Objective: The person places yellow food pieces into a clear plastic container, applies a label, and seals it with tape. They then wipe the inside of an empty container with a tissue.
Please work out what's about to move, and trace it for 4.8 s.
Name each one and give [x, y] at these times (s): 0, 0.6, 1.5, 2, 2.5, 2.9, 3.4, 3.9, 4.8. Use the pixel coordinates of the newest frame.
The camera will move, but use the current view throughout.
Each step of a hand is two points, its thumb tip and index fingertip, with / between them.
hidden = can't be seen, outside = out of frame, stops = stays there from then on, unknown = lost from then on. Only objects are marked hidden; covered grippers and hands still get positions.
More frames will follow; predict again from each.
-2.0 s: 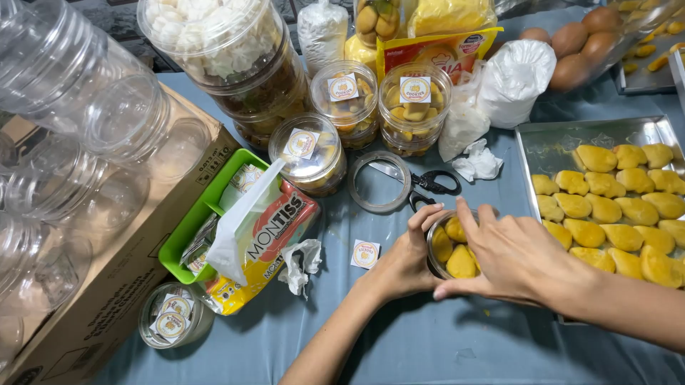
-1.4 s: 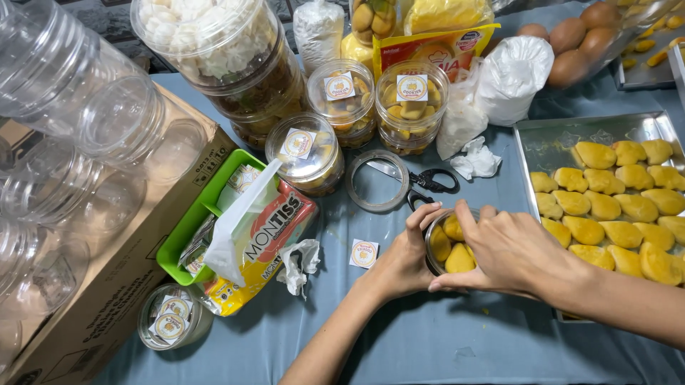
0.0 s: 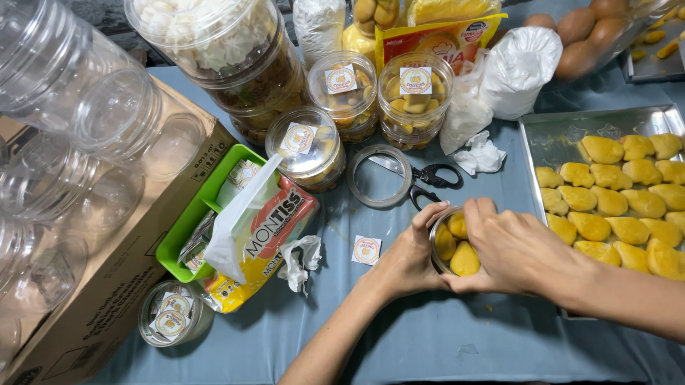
right hand: [442, 286]/[478, 224] [453, 292]/[468, 219] [436, 282]/[485, 222] [442, 285]/[478, 220] [443, 287]/[471, 213] [452, 291]/[459, 210] [449, 289]/[471, 212] [453, 290]/[468, 211] [447, 270]/[455, 206]

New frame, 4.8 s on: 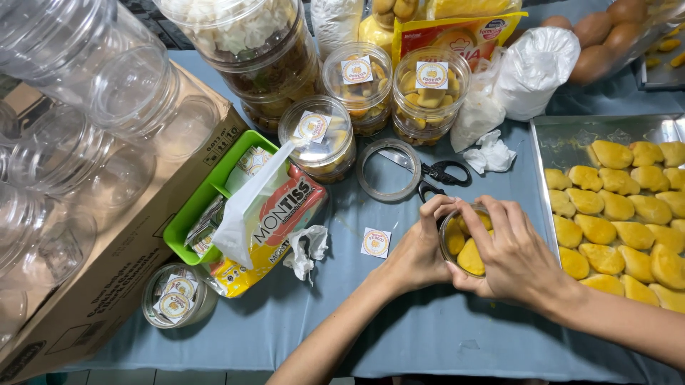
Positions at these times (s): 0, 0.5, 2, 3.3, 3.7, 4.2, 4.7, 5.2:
square white logo label: hidden hidden hidden [225, 187] [424, 212] [455, 215] [458, 217] [460, 219]
left hand: [470, 265]/[449, 205] [473, 269]/[454, 205] [456, 217]/[462, 209] [432, 224]/[432, 213] [390, 245]/[414, 206] [448, 220]/[445, 224] [444, 218]/[449, 221] [444, 217]/[450, 218]
right hand: [451, 265]/[462, 203] [445, 265]/[463, 200] [231, 242]/[256, 235] [244, 180]/[250, 182] [446, 215]/[453, 224] [469, 231]/[467, 186] [467, 230]/[466, 196] [466, 232]/[469, 202]

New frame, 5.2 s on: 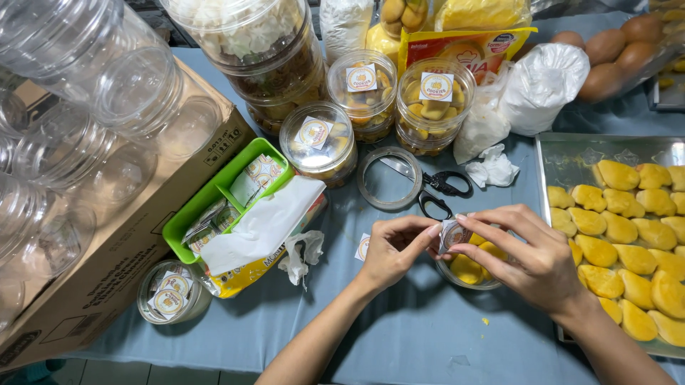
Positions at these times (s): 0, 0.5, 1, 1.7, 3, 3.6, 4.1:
square white logo label: [453, 234] [456, 233] [476, 249] [478, 251] stops
square white logo label: hidden hidden [424, 206] [428, 208] [195, 207] stops
roll of clear tape: [390, 179] [390, 179] [390, 179] [390, 179] [390, 179] [403, 177] [473, 195]
left hand: [437, 231]/[443, 233] [437, 226]/[438, 226] [405, 205]/[409, 204] [411, 207]/[414, 207] [355, 260]/[355, 243] [417, 205]/[416, 196] [474, 244]/[471, 233]
right hand: [457, 248]/[462, 219] [472, 241]/[466, 235] [497, 241]/[517, 246] [479, 262]/[480, 243] [482, 255]/[481, 239] [483, 247]/[481, 235] [505, 195]/[468, 199]

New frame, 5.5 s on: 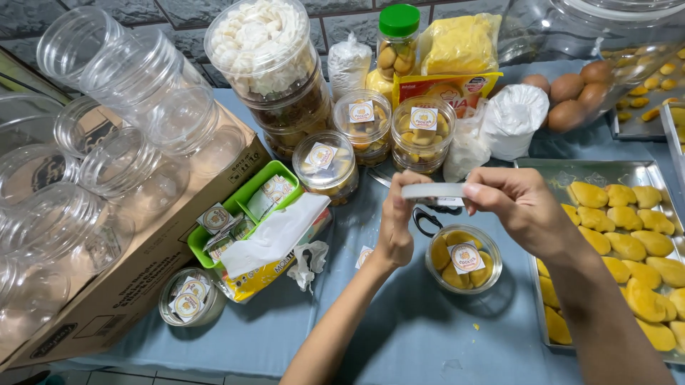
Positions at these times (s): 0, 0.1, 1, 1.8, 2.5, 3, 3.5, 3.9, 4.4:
roll of clear tape: [437, 195] [433, 203] [434, 225] [431, 226] [433, 225] [438, 231] [430, 229] stops
left hand: [395, 197]/[426, 190] [388, 203]/[420, 204] [388, 210]/[412, 220] [394, 202]/[404, 227] [397, 214]/[412, 227] [410, 224]/[418, 233] [392, 205]/[404, 230] [392, 213]/[403, 234] [392, 215]/[402, 233]
right hand: [469, 186]/[474, 215] [458, 193]/[472, 219] [453, 234]/[442, 251] [455, 227]/[439, 238] [457, 223]/[438, 234] [450, 229]/[439, 239] [460, 231]/[439, 240] [450, 233]/[435, 239] [452, 231]/[436, 240]

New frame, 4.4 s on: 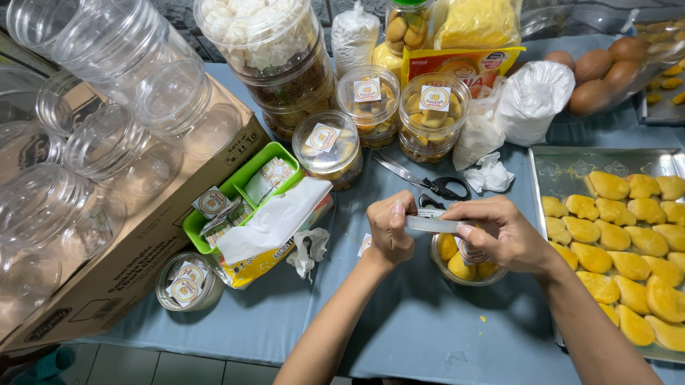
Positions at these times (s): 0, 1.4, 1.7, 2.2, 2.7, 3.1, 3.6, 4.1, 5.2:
roll of clear tape: [437, 225] [446, 232] [439, 227] [436, 229] [444, 198] [449, 177] [429, 195] stops
left hand: [397, 205]/[407, 224] [406, 209]/[417, 231] [399, 204]/[411, 228] [397, 206]/[408, 227] [420, 215]/[419, 218] [454, 218]/[439, 212] [461, 234]/[430, 181] [462, 234]/[427, 184] [464, 232]/[426, 185]
right hand: [461, 224]/[443, 232] [448, 239]/[463, 253] [452, 233]/[452, 250] [458, 235]/[446, 242] [452, 194]/[476, 152] [461, 188]/[442, 187] [450, 219]/[418, 193] [452, 217]/[423, 202] [453, 215]/[422, 198]

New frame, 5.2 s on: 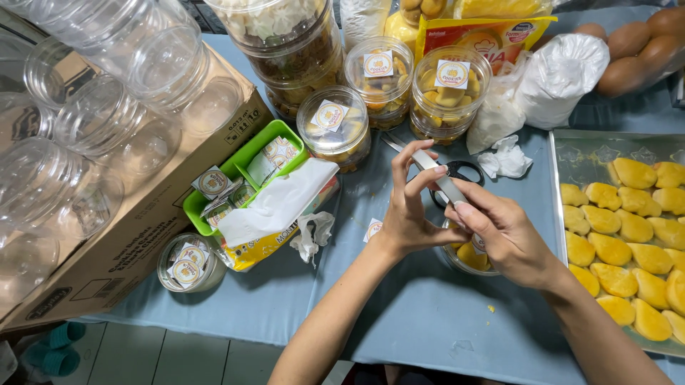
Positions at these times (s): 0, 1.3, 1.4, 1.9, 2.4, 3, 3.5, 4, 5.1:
roll of clear tape: [442, 183] [443, 182] [441, 182] [441, 181] [440, 181] [440, 181] [438, 183] [436, 186] [412, 194]
left hand: [479, 221]/[442, 171] [481, 224]/[446, 169] [479, 222]/[443, 169] [476, 223]/[442, 168] [476, 223]/[444, 168] [476, 224]/[445, 171] [477, 225]/[445, 177] [474, 224]/[445, 183] [436, 187]/[431, 203]
right hand: [469, 204]/[436, 185] [470, 206]/[434, 183] [471, 205]/[435, 180] [471, 205]/[436, 182] [471, 206]/[436, 185] [473, 204]/[437, 185] [469, 211]/[434, 192] [466, 217]/[432, 202] [464, 186]/[461, 189]

